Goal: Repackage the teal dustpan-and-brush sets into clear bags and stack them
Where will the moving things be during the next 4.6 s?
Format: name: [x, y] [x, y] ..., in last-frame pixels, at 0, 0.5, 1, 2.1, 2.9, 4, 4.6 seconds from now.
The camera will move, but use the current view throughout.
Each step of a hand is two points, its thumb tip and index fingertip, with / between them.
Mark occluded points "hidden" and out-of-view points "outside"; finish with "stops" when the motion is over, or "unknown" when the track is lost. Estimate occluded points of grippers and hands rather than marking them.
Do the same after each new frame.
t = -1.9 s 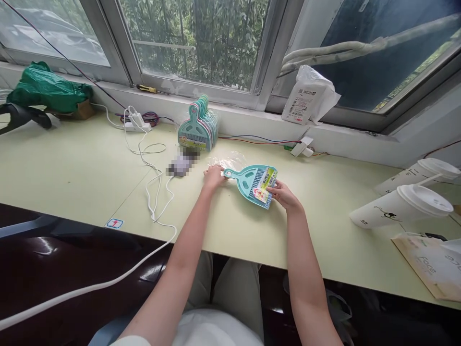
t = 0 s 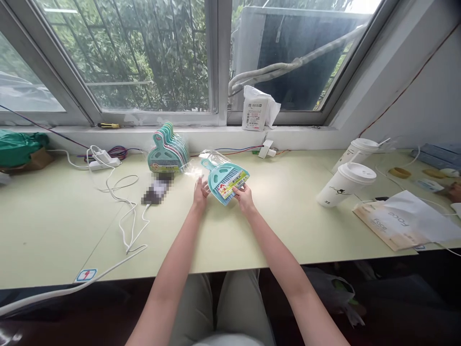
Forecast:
teal dustpan: [224, 180] [228, 177] [231, 175] [223, 179] [215, 185] [227, 176] [225, 178]
teal hand brush with blue bristles: [222, 176] [227, 174] [229, 172] [221, 175] [212, 182] [226, 173] [223, 174]
colorful label card: [233, 183] [236, 182] [239, 181] [234, 183] [226, 191] [233, 183] [230, 184]
clear plastic bag: [209, 168] [221, 170] [225, 170] [217, 181] [208, 190] [224, 174] [224, 177]
left hand: [203, 176]/[208, 173] [223, 183]/[224, 180] [229, 186]/[221, 177] [222, 190]/[228, 186] [224, 188]/[226, 178] unknown
right hand: [232, 187]/[236, 182] [235, 184]/[239, 180] [237, 183]/[242, 179] [228, 188]/[233, 183] [223, 194]/[225, 184] [234, 184]/[237, 182] [232, 183]/[230, 184]

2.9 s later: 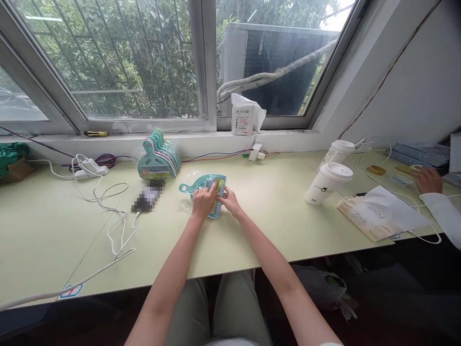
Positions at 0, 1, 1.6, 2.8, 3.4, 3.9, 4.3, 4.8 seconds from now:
teal dustpan: [206, 189] [217, 179] [216, 181] [217, 187] [216, 184] [225, 177] [218, 179] [209, 182]
teal hand brush with blue bristles: [203, 186] [216, 177] [214, 177] [216, 183] [215, 180] [226, 173] [219, 175] [210, 178]
colorful label card: [217, 195] [223, 186] [221, 187] [218, 196] [216, 194] [224, 186] [217, 188] [208, 192]
clear plastic bag: [200, 195] [214, 177] [214, 180] [217, 188] [215, 185] [225, 178] [218, 180] [209, 183]
right hand: [214, 198]/[216, 188] [225, 187]/[227, 185] [222, 187]/[222, 188] [228, 191]/[232, 184] [230, 190]/[233, 187] [236, 186]/[240, 186] [231, 189]/[235, 187] [223, 193]/[225, 187]

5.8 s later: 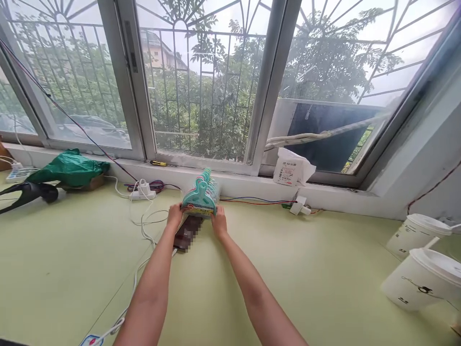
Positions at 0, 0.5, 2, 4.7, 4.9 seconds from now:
teal dustpan: [200, 199] [196, 199] [203, 203] [234, 215] [238, 220]
teal hand brush with blue bristles: [200, 196] [196, 196] [202, 199] [235, 211] [238, 216]
colorful label card: [198, 209] [195, 207] [202, 213] [234, 225] [240, 231]
clear plastic bag: [200, 200] [196, 199] [203, 204] [236, 217] [239, 222]
left hand: [186, 207]/[187, 206] [185, 208]/[182, 205] [251, 259]/[259, 259] [218, 216]/[214, 213] unknown
right hand: [213, 214]/[213, 206] [208, 211]/[215, 198] [259, 252]/[255, 246] [271, 247]/[265, 237] [290, 250]/[282, 239]

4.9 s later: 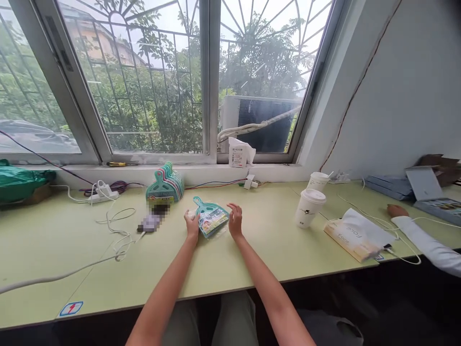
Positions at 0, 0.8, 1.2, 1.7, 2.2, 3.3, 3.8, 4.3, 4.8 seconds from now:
teal dustpan: [194, 197] [208, 209] [215, 213] [227, 207] [208, 212] [206, 211] [212, 223] [217, 221] [228, 225]
teal hand brush with blue bristles: [195, 195] [206, 206] [212, 210] [225, 204] [207, 210] [231, 216] [246, 224] [244, 221] [226, 225]
colorful label card: [195, 203] [215, 215] [220, 215] [231, 210] [226, 213] [283, 219] stops
clear plastic bag: [197, 199] [208, 212] [210, 215] [163, 209] [165, 214] stops
right hand: [232, 209]/[228, 204] [219, 216]/[221, 216] [221, 216]/[226, 211] [230, 211]/[234, 211] [227, 212]/[227, 216] [238, 206]/[234, 209] [243, 216]/[246, 217] [239, 216]/[240, 216] [221, 224]/[222, 223]

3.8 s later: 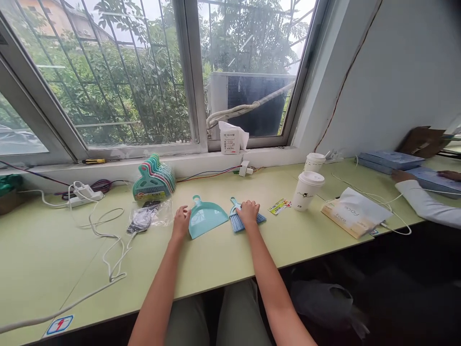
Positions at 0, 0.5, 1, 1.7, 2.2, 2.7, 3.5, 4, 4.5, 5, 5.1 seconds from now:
teal dustpan: [206, 218] [212, 216] [223, 220] [221, 218] [221, 217] [216, 212] [199, 207] [200, 207] [202, 207] stops
teal hand brush with blue bristles: [243, 215] [240, 213] [221, 220] [219, 218] [218, 217] [214, 209] [198, 204] [199, 205] [201, 205] stops
colorful label card: [279, 207] [279, 207] [279, 207] [279, 207] [279, 207] [279, 207] [234, 201] [229, 210] [236, 205] [235, 200] [224, 199]
left hand: [190, 210]/[189, 209] [199, 218]/[197, 226] [201, 221]/[207, 211] [203, 220]/[212, 217] [204, 223]/[211, 219] [205, 208]/[205, 202] [195, 206]/[193, 205] [196, 206]/[194, 205] [198, 208]/[196, 206] [198, 207]/[197, 206] [200, 205]/[201, 205]
right hand: [239, 208]/[242, 208] [234, 208]/[236, 207] [216, 219]/[217, 217] [214, 220]/[214, 217] [215, 218]/[213, 219] [213, 200]/[215, 200] [234, 208]/[232, 205] [228, 211]/[226, 207] [238, 206]/[233, 203] [233, 202]/[233, 199] [221, 202]/[222, 196]

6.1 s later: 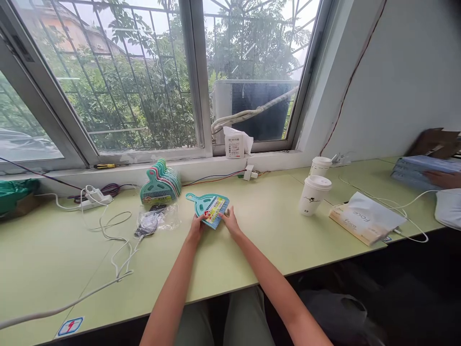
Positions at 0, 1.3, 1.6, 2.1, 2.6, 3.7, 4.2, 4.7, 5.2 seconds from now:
teal dustpan: [210, 209] [222, 209] [226, 207] [225, 216] [216, 213] [217, 203] [217, 202] [218, 201] [226, 199]
teal hand brush with blue bristles: [207, 206] [219, 207] [223, 205] [222, 217] [213, 212] [214, 200] [215, 200] [216, 199] [225, 196]
colorful label card: [214, 210] [226, 208] [231, 207] [231, 214] [222, 212] [222, 207] [219, 208] [223, 207] [230, 205]
clear plastic bag: [158, 218] [195, 212] [195, 210] [192, 208] [194, 206] [204, 195] [206, 194] [207, 194] [215, 194]
left hand: [209, 216]/[206, 209] [193, 219]/[200, 215] [203, 218]/[207, 217] [195, 220]/[196, 217] [194, 212]/[196, 211] [209, 208]/[210, 204] [214, 212]/[209, 206] [213, 210]/[211, 206] [217, 210]/[219, 206]
right hand: [218, 213]/[222, 204] [229, 213]/[232, 208] [234, 212]/[235, 206] [237, 217]/[236, 210] [224, 217]/[226, 209] [223, 212]/[226, 206] [223, 211]/[226, 207] [223, 209]/[227, 207] [230, 207]/[234, 206]

